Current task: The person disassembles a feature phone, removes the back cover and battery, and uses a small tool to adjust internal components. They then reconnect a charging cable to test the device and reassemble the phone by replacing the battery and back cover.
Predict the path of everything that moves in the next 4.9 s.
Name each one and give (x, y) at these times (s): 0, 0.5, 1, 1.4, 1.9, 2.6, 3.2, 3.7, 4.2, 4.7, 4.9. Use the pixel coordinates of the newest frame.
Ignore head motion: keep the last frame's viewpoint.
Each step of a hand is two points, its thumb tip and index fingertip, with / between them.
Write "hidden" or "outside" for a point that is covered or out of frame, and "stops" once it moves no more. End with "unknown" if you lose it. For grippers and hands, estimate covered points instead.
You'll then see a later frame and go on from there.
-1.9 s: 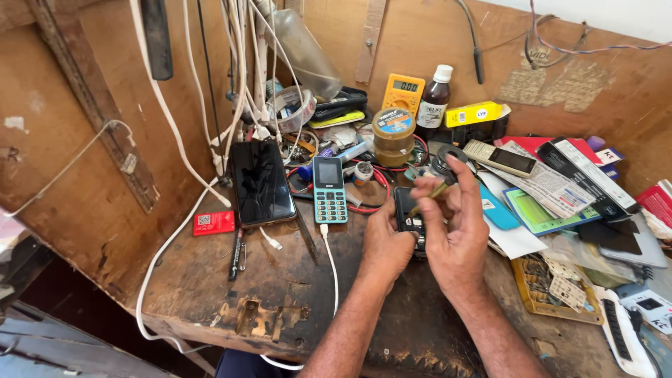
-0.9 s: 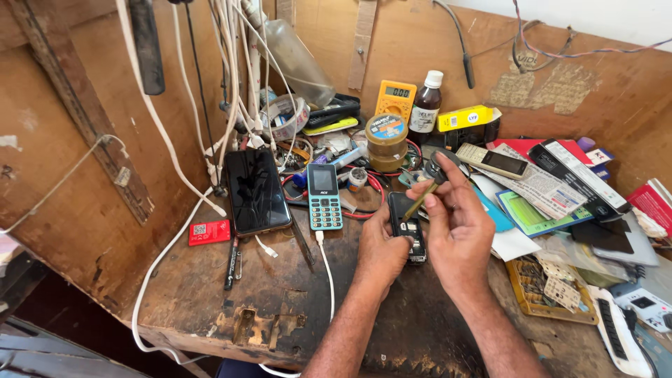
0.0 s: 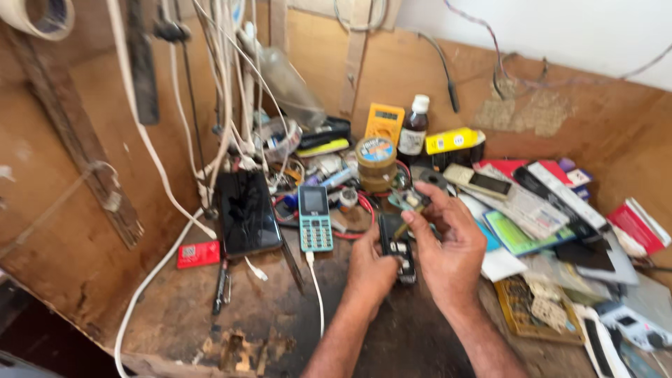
black feature phone with open back: (398, 247) (400, 244) (393, 241) (396, 245) (384, 232) (397, 228) (380, 212) (391, 241) (388, 263) stops
gold precision screwdriver: (412, 213) (415, 215) (414, 213) (451, 220) (460, 229) (446, 231) (443, 230) (450, 220) (462, 217) (414, 205) (412, 203)
left hand: (399, 262)/(403, 227) (404, 261)/(408, 224) (404, 261)/(405, 223) (399, 261)/(401, 231) (391, 261)/(391, 201) (386, 261)/(382, 203) (392, 235)/(393, 214) (399, 230)/(394, 223) (396, 240)/(391, 224) (396, 242)/(387, 229) (396, 242)/(386, 229)
right hand: (406, 214)/(419, 182) (407, 217)/(423, 182) (409, 222)/(428, 180) (446, 223)/(486, 190) (457, 229)/(494, 199) (445, 230)/(477, 200) (434, 234)/(473, 201) (439, 224)/(454, 216) (452, 219)/(498, 194) (409, 206)/(438, 172) (408, 206)/(435, 171)

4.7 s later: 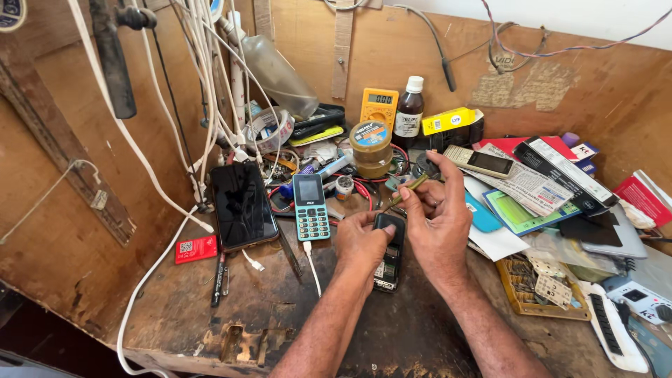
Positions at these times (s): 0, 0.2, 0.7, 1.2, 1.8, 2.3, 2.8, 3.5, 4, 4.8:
gold precision screwdriver: (410, 188) (408, 186) (398, 185) (403, 185) (400, 186) (397, 184) (392, 185) (400, 181) (404, 184) (444, 195)
right hand: (405, 190)/(432, 153) (403, 190)/(429, 152) (385, 193)/(410, 151) (388, 196)/(416, 151) (393, 173)/(412, 137) (399, 178)/(409, 140) (394, 179)/(405, 146) (396, 182)/(413, 142) (398, 181)/(417, 142) (441, 195)/(479, 165)

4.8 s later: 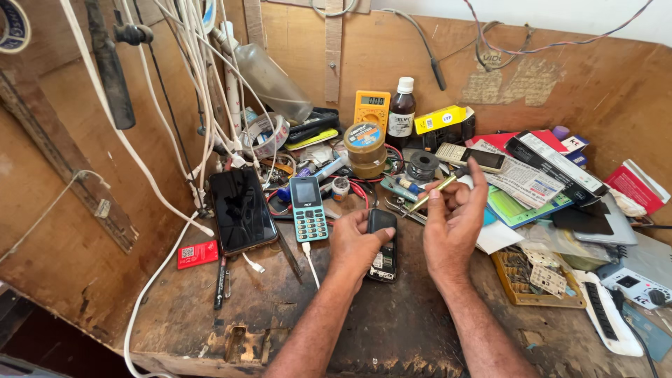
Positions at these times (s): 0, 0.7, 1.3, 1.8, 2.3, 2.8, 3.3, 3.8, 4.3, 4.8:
black feature phone with open back: (383, 247) (387, 200) (381, 201) (379, 203) (380, 208) (378, 193) (359, 219) (367, 236) (394, 240) (393, 241)
gold precision screwdriver: (435, 191) (427, 203) (431, 198) (425, 201) (424, 202) (412, 207) (411, 210) (428, 200) (440, 183) (398, 185)
left hand: (392, 231)/(382, 213) (373, 215)/(388, 199) (384, 216)/(389, 193) (384, 216)/(388, 196) (384, 222)/(388, 197) (373, 206)/(372, 184) (365, 197)/(359, 178) (369, 210)/(363, 201) (380, 222)/(381, 208) (381, 224)/(382, 206)
right hand: (432, 191)/(467, 160) (429, 193)/(447, 167) (410, 194)/(408, 195) (402, 198)/(399, 195) (397, 200)/(401, 203) (393, 211)/(396, 214) (387, 218)/(394, 218) (405, 196)/(416, 194) (432, 183)/(440, 174) (393, 184)/(419, 147)

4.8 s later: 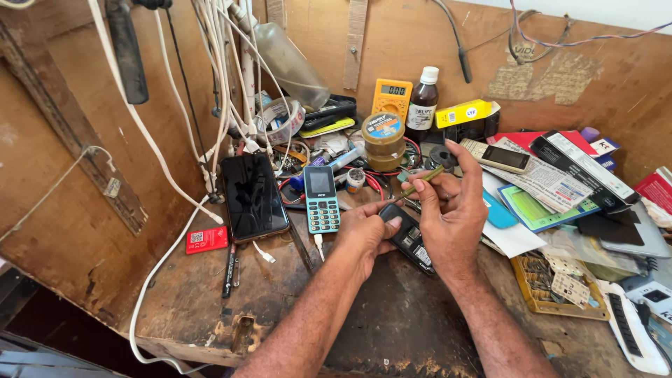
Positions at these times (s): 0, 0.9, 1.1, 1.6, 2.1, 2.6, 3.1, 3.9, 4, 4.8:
right hand: (418, 179)/(450, 141) (398, 188)/(420, 144) (403, 190)/(423, 147) (393, 189)/(419, 144) (396, 189)/(425, 145) (401, 184)/(429, 143) (411, 175)/(428, 141) (416, 167)/(428, 134) (419, 169)/(429, 134) (412, 171)/(427, 134)

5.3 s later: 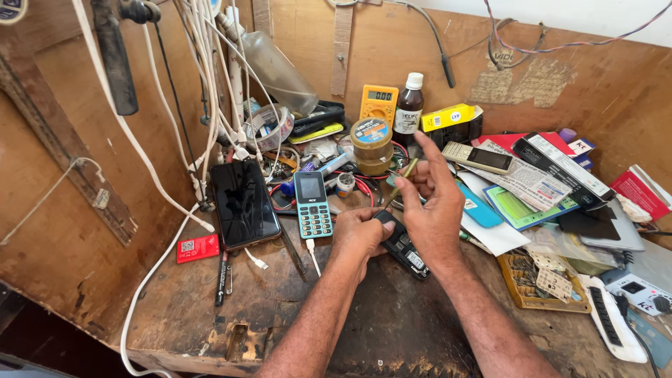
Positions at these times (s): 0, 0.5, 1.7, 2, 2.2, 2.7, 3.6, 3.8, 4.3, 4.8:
black feature phone with open back: (403, 246) (405, 249) (411, 250) (402, 245) (395, 249) (360, 213) (367, 199) (368, 204) stops
gold precision screwdriver: (404, 177) (412, 196) (396, 191) (402, 197) (406, 202) (427, 199) (449, 212) (458, 195) (454, 195) (451, 196)
left hand: (391, 224)/(393, 214) (391, 224)/(392, 216) (388, 226)/(388, 215) (385, 220)/(380, 215) (381, 225)/(373, 213) (346, 187)/(345, 179) (382, 209)/(384, 202) (385, 212)/(386, 200) (386, 212)/(387, 202) (388, 214)/(381, 199)
right hand: (398, 181)/(420, 134) (400, 195)/(401, 184) (384, 208)/(389, 206) (388, 209)/(400, 207) (394, 216)/(399, 212) (405, 207)/(408, 218) (458, 189)/(442, 188) (456, 187)/(457, 182) (441, 200)/(482, 165) (440, 201)/(474, 168)

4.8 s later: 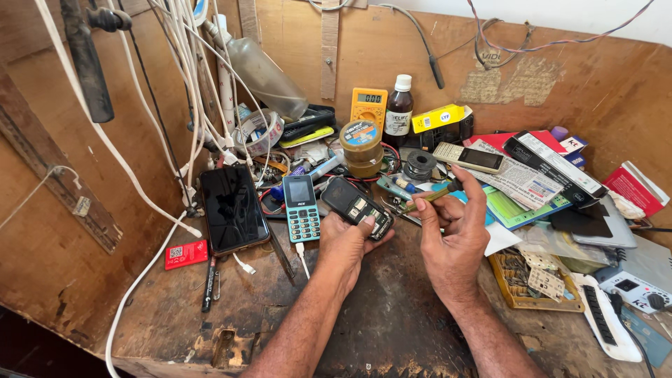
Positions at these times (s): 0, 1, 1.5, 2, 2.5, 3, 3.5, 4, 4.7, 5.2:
gold precision screwdriver: (433, 196) (409, 204) (411, 204) (414, 205) (412, 207) (408, 209) (411, 204) (413, 202) (436, 200) (418, 219)
right hand: (422, 203)/(454, 168) (402, 215)/(417, 178) (405, 211)/(425, 171) (406, 214)/(423, 179) (403, 207)/(418, 176) (412, 205)/(422, 170) (404, 203)/(417, 172) (415, 199)/(432, 163) (436, 203)/(465, 166) (396, 222)/(400, 222)

